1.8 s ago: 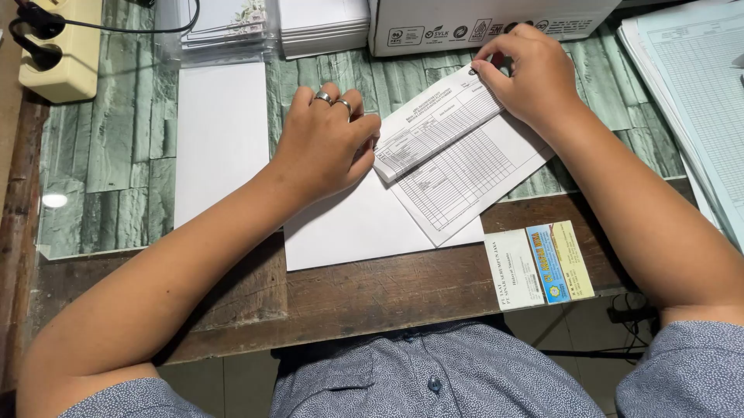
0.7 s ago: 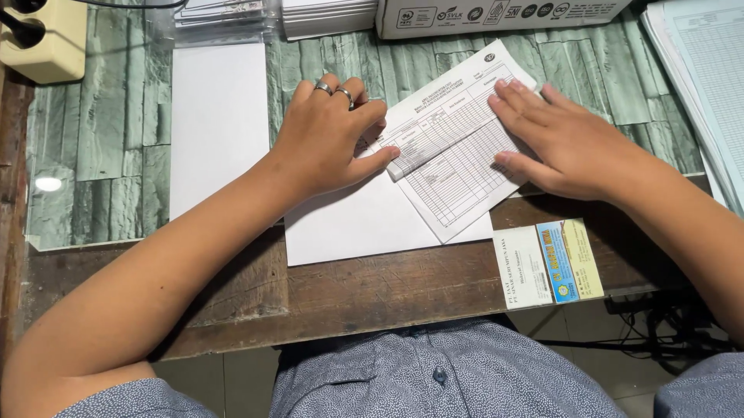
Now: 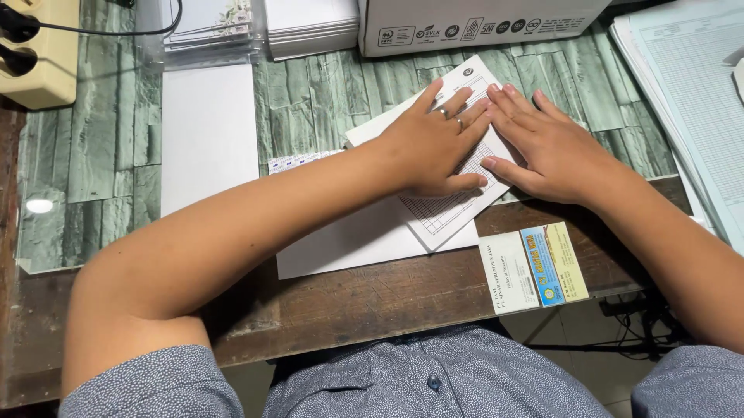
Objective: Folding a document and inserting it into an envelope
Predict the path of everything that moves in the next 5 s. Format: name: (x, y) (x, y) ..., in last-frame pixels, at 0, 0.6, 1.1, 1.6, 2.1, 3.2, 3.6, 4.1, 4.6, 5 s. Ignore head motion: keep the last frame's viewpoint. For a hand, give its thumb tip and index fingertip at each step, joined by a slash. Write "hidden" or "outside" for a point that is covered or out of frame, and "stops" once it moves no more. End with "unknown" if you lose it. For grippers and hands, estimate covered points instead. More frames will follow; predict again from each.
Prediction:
printed paper form: (465, 157) (437, 155) (431, 152) (434, 154) (434, 152) (463, 175) (464, 174) (460, 182) (393, 117) (387, 135)
left hand: (488, 185)/(493, 110) (403, 265)/(402, 176) (397, 273)/(398, 179) (398, 274)/(399, 178) (397, 273)/(398, 178) (409, 220)/(378, 219) (408, 226)/(381, 220) (407, 192)/(374, 210) (308, 150)/(302, 158) (307, 154)/(310, 145)
right hand: (486, 166)/(483, 104) (486, 167)/(482, 99) (453, 218)/(430, 145) (477, 165)/(484, 101) (486, 159)/(483, 98) (517, 267)/(523, 198) (520, 262)/(533, 218) (533, 223)/(519, 185) (477, 135)/(484, 148) (466, 131)/(457, 119)

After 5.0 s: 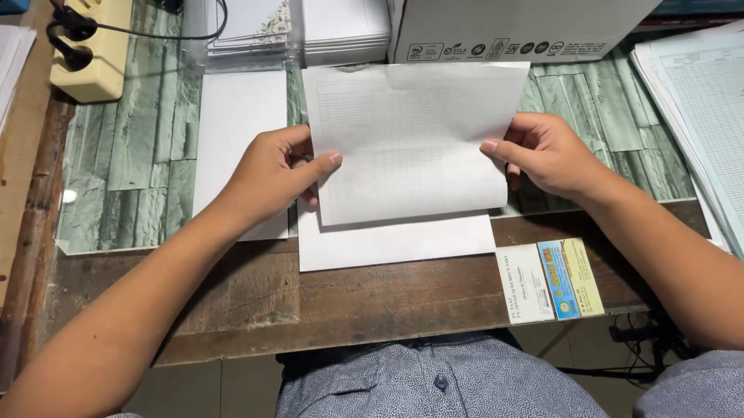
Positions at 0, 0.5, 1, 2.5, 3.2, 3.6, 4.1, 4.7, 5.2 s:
printed paper form: (413, 145) (415, 155) (419, 157) (449, 195) (430, 174) (399, 190) (404, 182) (416, 184) (415, 178)
left hand: (337, 159)/(339, 151) (342, 178)/(347, 169) (355, 180)/(356, 179) (337, 196)/(384, 183) (355, 165)/(355, 172) (355, 197)/(356, 180) (365, 199)/(362, 184) (364, 188)/(355, 178) (354, 177)/(352, 172)
right hand: (488, 145)/(480, 134) (490, 145)/(481, 132) (486, 143)/(476, 127) (585, 157)/(577, 121) (509, 171)/(482, 136) (342, 186)/(352, 155) (385, 125)/(401, 120) (396, 95)/(408, 100) (396, 87)/(416, 93)

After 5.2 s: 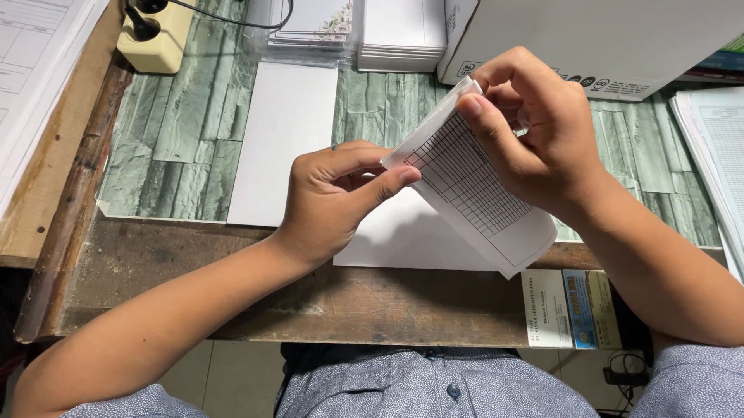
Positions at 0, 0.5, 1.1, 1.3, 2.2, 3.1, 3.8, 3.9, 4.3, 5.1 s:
printed paper form: (472, 186) (475, 187) (478, 188) (481, 189) (476, 188) (473, 207) (467, 232) (466, 231) (439, 138) (483, 162)
left hand: (411, 177)/(409, 171) (414, 184)/(391, 159) (414, 178)/(387, 155) (412, 177)/(395, 134) (405, 170)/(400, 155) (407, 170)/(402, 138) (415, 173)/(403, 167) (404, 160)/(399, 164) (334, 80)/(334, 83) (373, 148)/(383, 129)
right hand: (468, 97)/(485, 104) (467, 95)/(486, 104) (466, 97)/(482, 106) (465, 98)/(480, 101) (466, 97)/(484, 103) (439, 128)/(458, 133) (407, 168)/(424, 171) (406, 170)/(421, 170) (517, 138)/(525, 143) (587, 103)/(597, 100)

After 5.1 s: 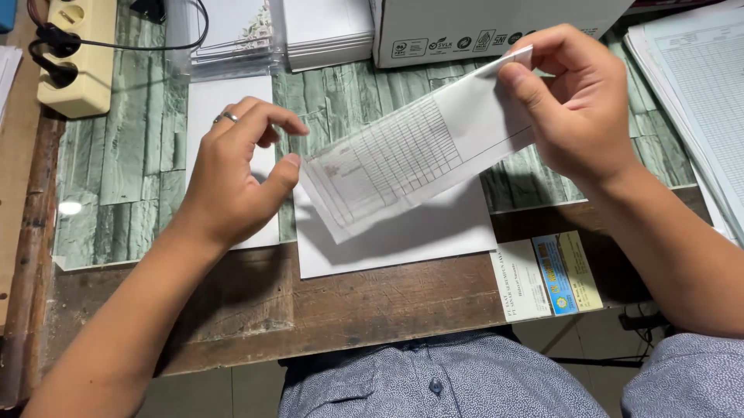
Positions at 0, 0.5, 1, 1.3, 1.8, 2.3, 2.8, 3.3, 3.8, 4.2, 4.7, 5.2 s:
printed paper form: (418, 149) (410, 196) (411, 169) (404, 172) (417, 181) (422, 161) (413, 209) (412, 211) (411, 211) (412, 214) (421, 212) (476, 192)
left hand: (291, 161)/(301, 138) (450, 128)/(428, 148) (404, 102)/(404, 133) (395, 103)/(400, 132) (444, 151)/(416, 159) (447, 133)/(423, 138) (445, 144)/(451, 126) (447, 151)/(451, 130) (451, 149)/(454, 130) (450, 147)/(454, 125) (442, 134)/(456, 118) (412, 117)/(451, 103)
right hand: (505, 68)/(516, 62) (472, 103)/(472, 101) (467, 90)/(458, 96) (464, 98)/(452, 106) (464, 86)/(467, 116) (445, 121)/(438, 127) (490, 138)/(490, 123) (496, 146)/(504, 136) (486, 142)/(492, 128) (486, 134)/(493, 125) (502, 122)/(508, 118) (551, 68)/(552, 82)

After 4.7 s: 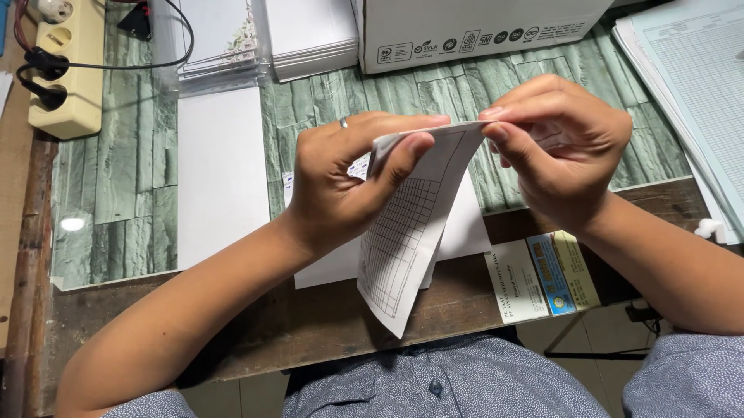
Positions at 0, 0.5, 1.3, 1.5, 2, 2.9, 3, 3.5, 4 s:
printed paper form: (409, 221) (466, 196) (448, 155) (468, 115) (479, 69) (480, 63) stops
left hand: (424, 143)/(438, 126) (392, 127)/(433, 111) (451, 192)/(452, 161) (450, 195)/(452, 161) (430, 165)/(421, 162) (438, 175)/(426, 178) (438, 175)/(424, 181) (437, 169)/(424, 179) (417, 163)/(412, 157)
right hand: (487, 126)/(494, 122) (534, 70)/(537, 84) (545, 54)/(546, 68) (580, 16)/(576, 30) outside outside outside outside (512, 63)/(570, 12)

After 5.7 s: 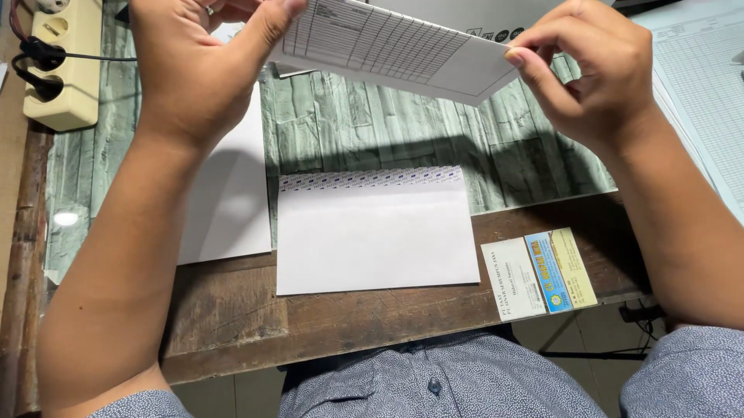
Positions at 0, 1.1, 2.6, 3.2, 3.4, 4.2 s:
printed paper form: (395, 49) (406, 54) (373, 45) (406, 88) (408, 103) (424, 125)
right hand: (512, 44)/(517, 53) (544, 22)/(541, 32) (475, 88)/(468, 37) (483, 62)/(485, 59) (491, 57)/(492, 55) (450, 110)/(442, 116)

